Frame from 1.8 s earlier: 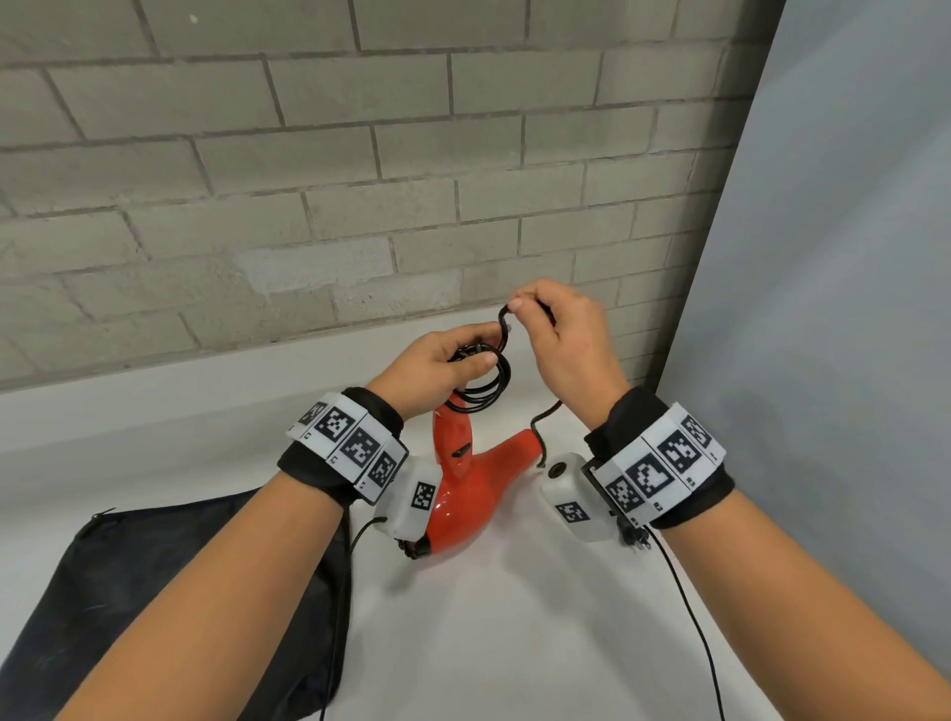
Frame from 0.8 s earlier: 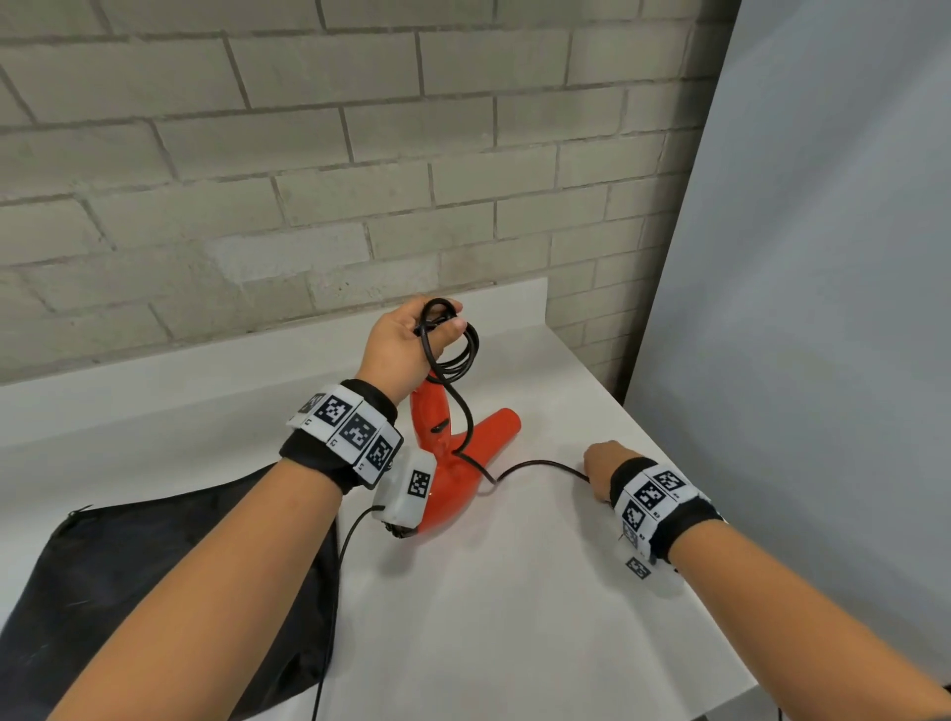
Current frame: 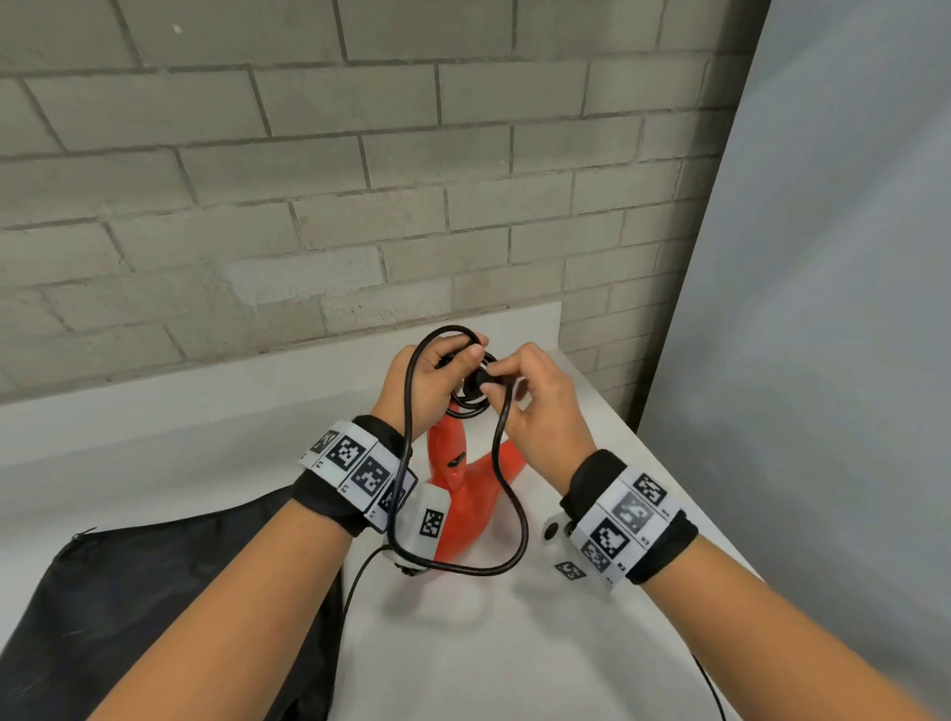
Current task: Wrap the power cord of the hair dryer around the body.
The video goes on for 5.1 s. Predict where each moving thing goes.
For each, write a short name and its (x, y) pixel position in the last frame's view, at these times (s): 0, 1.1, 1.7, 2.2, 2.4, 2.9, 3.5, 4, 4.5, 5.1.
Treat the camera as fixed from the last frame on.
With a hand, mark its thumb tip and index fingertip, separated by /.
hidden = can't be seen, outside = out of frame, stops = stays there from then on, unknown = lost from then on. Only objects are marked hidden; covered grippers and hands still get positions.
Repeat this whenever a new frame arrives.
black power cord: (470, 385) (454, 369) (470, 376) (473, 376) (478, 381) (481, 394) (463, 381) stops
left hand: (479, 341)/(488, 335) (458, 336)/(465, 317) (468, 344)/(483, 319) (466, 339)/(489, 321) (471, 343)/(498, 342) (504, 372)/(503, 353) (472, 351)/(479, 337) (477, 355)/(482, 340) (476, 344)/(488, 336) (459, 335)/(472, 336)
right hand: (487, 386)/(485, 379) (523, 436)/(514, 401) (565, 430)/(558, 437) (502, 383)/(489, 394) (526, 380)/(515, 390) (544, 306)/(524, 325) (547, 434)/(532, 443) (568, 500)/(554, 482) (599, 447)/(587, 450) (522, 369)/(525, 368)

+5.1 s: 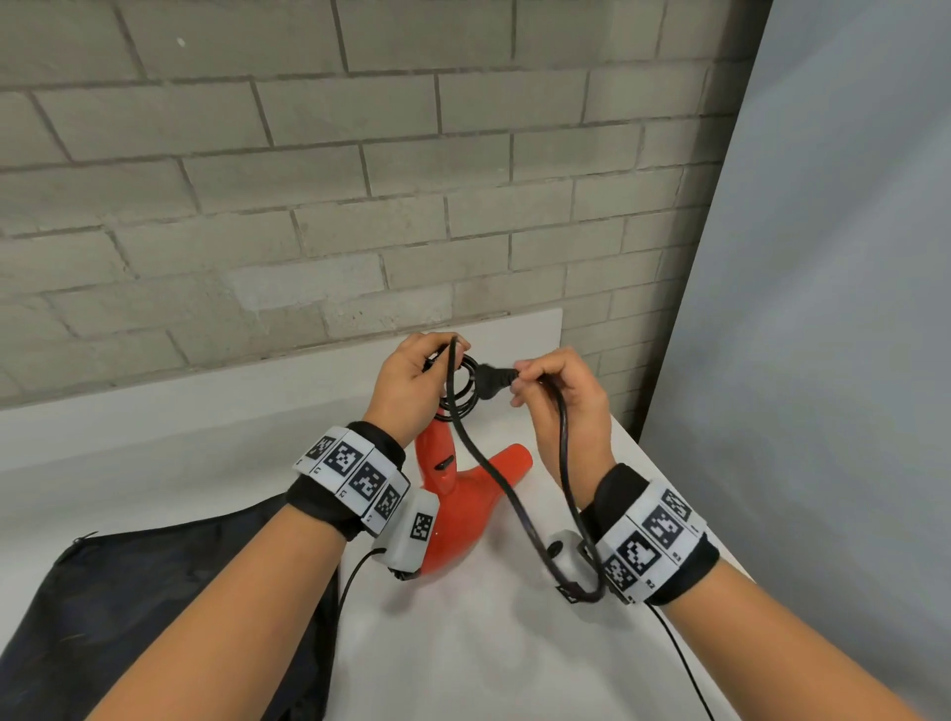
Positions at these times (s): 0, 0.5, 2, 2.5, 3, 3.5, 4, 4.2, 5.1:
black power cord: (459, 384) (465, 392) (475, 392) (479, 400) (474, 402) (469, 395) (470, 397) (471, 396) (481, 407)
left hand: (456, 343)/(468, 344) (472, 347)/(484, 344) (472, 349)/(497, 349) (488, 360)/(504, 368) (494, 380)/(504, 353) (483, 364)/(492, 357) (482, 365)/(490, 355) (482, 363)/(490, 353) (487, 355)/(501, 366)
right hand: (518, 378)/(519, 377) (478, 380)/(482, 379) (506, 419)/(494, 428) (487, 413)/(472, 418) (520, 338)/(509, 350) (541, 411)/(544, 385) (591, 530)/(591, 545) (587, 499)/(592, 492) (540, 327)/(548, 318)

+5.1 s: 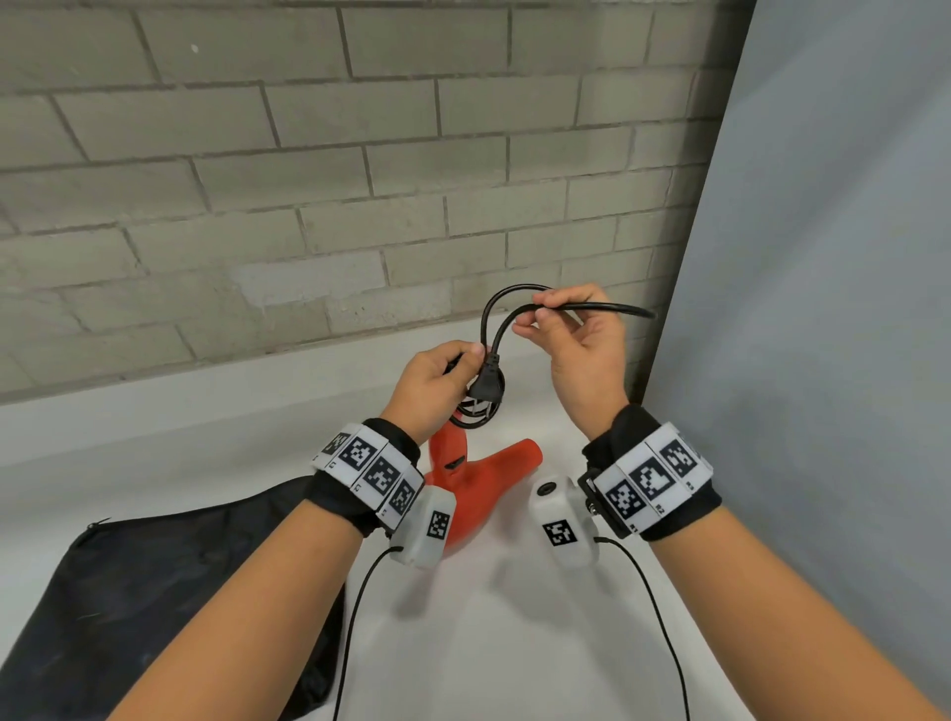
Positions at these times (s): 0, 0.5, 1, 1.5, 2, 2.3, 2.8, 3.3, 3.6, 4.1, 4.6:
black power cord: (480, 389) (470, 378) (466, 372) (473, 376) (469, 371) (480, 378) (473, 391) (464, 391) (472, 393) (463, 375) (466, 374)
left hand: (486, 342)/(499, 352) (490, 361)/(492, 343) (470, 340)/(482, 332) (473, 343)/(490, 328) (460, 337)/(477, 323) (475, 341)/(491, 319) (486, 368)/(490, 358) (485, 362)/(483, 355) (493, 377)/(503, 346) (467, 344)/(473, 335) (471, 342)/(476, 333)
right hand: (535, 314)/(542, 304) (486, 347)/(491, 333) (474, 375)/(481, 378) (476, 365)/(482, 343) (541, 455)/(529, 438) (467, 402)/(456, 398) (493, 417)/(479, 396) (507, 345)/(503, 348) (502, 329)/(497, 341) (552, 434)/(558, 431) (551, 503)/(539, 521)

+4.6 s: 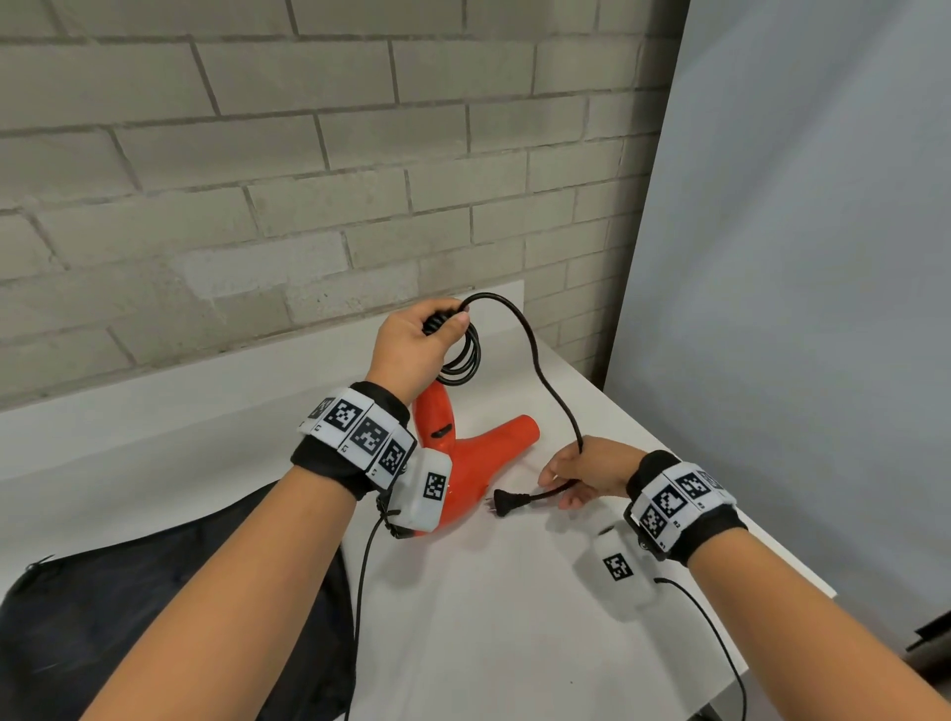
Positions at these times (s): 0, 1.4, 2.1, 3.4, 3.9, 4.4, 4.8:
left hand: (465, 312)/(467, 303) (453, 301)/(468, 310) (460, 301)/(477, 313) (468, 322)/(483, 319) (477, 339)/(489, 323) (481, 341)/(495, 319) (448, 315)/(463, 308)
right hand: (552, 469)/(544, 488) (482, 338)/(496, 324) (462, 357)/(469, 343) (454, 367)/(477, 334) (455, 365)/(477, 346) (468, 362)/(458, 359) (546, 400)/(540, 404)

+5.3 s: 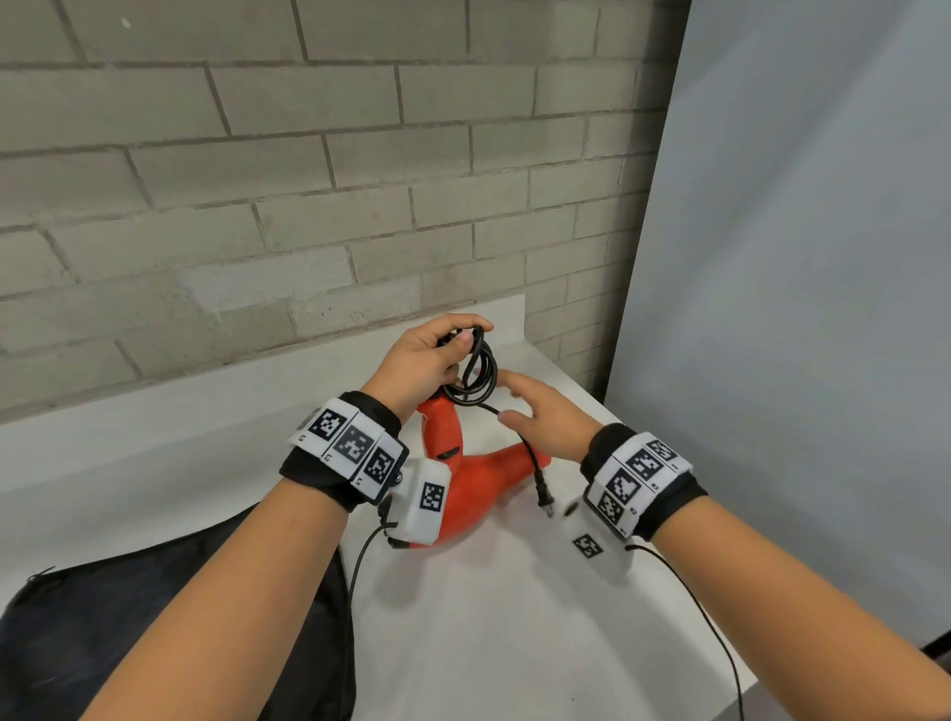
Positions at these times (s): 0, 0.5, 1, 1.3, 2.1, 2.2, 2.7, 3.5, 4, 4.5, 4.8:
black power cord: (471, 369) (466, 376) (473, 373) (480, 378) (456, 357) (459, 358) (472, 365) (468, 367) (481, 367) stops
left hand: (471, 331)/(492, 326) (476, 335)/(481, 343) (489, 353)/(495, 338) (502, 354)/(512, 337) (452, 316)/(460, 319) (453, 315)/(463, 319) (465, 316)/(479, 328) (474, 318)/(489, 326) (490, 328)/(501, 331) (472, 323)/(493, 325) (478, 329)/(498, 336)
right hand: (500, 411)/(482, 370) (522, 341)/(521, 354) (532, 290)/(525, 306) (537, 293)/(529, 307) (581, 437)/(580, 437) (570, 396)/(572, 394) (480, 364)/(498, 361) (471, 362)/(502, 368) (483, 357)/(483, 336) (560, 467)/(561, 479) (509, 424)/(488, 395)

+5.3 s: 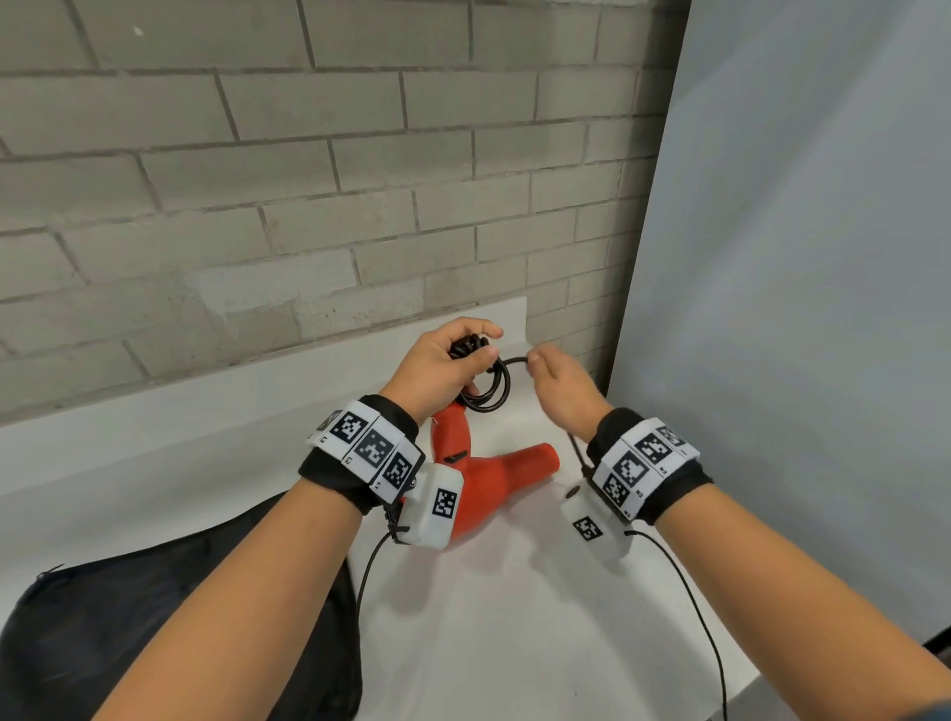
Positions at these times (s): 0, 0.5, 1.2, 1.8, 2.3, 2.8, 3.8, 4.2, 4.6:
black power cord: (481, 375) (489, 375) (473, 365) (479, 358) (501, 377) (489, 377) (494, 377) (487, 373) (470, 361)
left hand: (496, 345)/(505, 336) (505, 358)/(507, 338) (473, 329)/(481, 324) (473, 318)/(485, 321) (505, 340)/(521, 314) (508, 347)/(511, 342) (510, 380)/(526, 338) (505, 346)/(510, 344) (473, 327)/(478, 325)
right hand: (528, 352)/(524, 370) (543, 298)/(535, 320) (569, 448)/(579, 456) (493, 357)/(503, 355) (487, 378)/(480, 359) (548, 427)/(524, 423) (543, 310)/(530, 337) (540, 329)/(525, 344) (563, 410)/(554, 419)

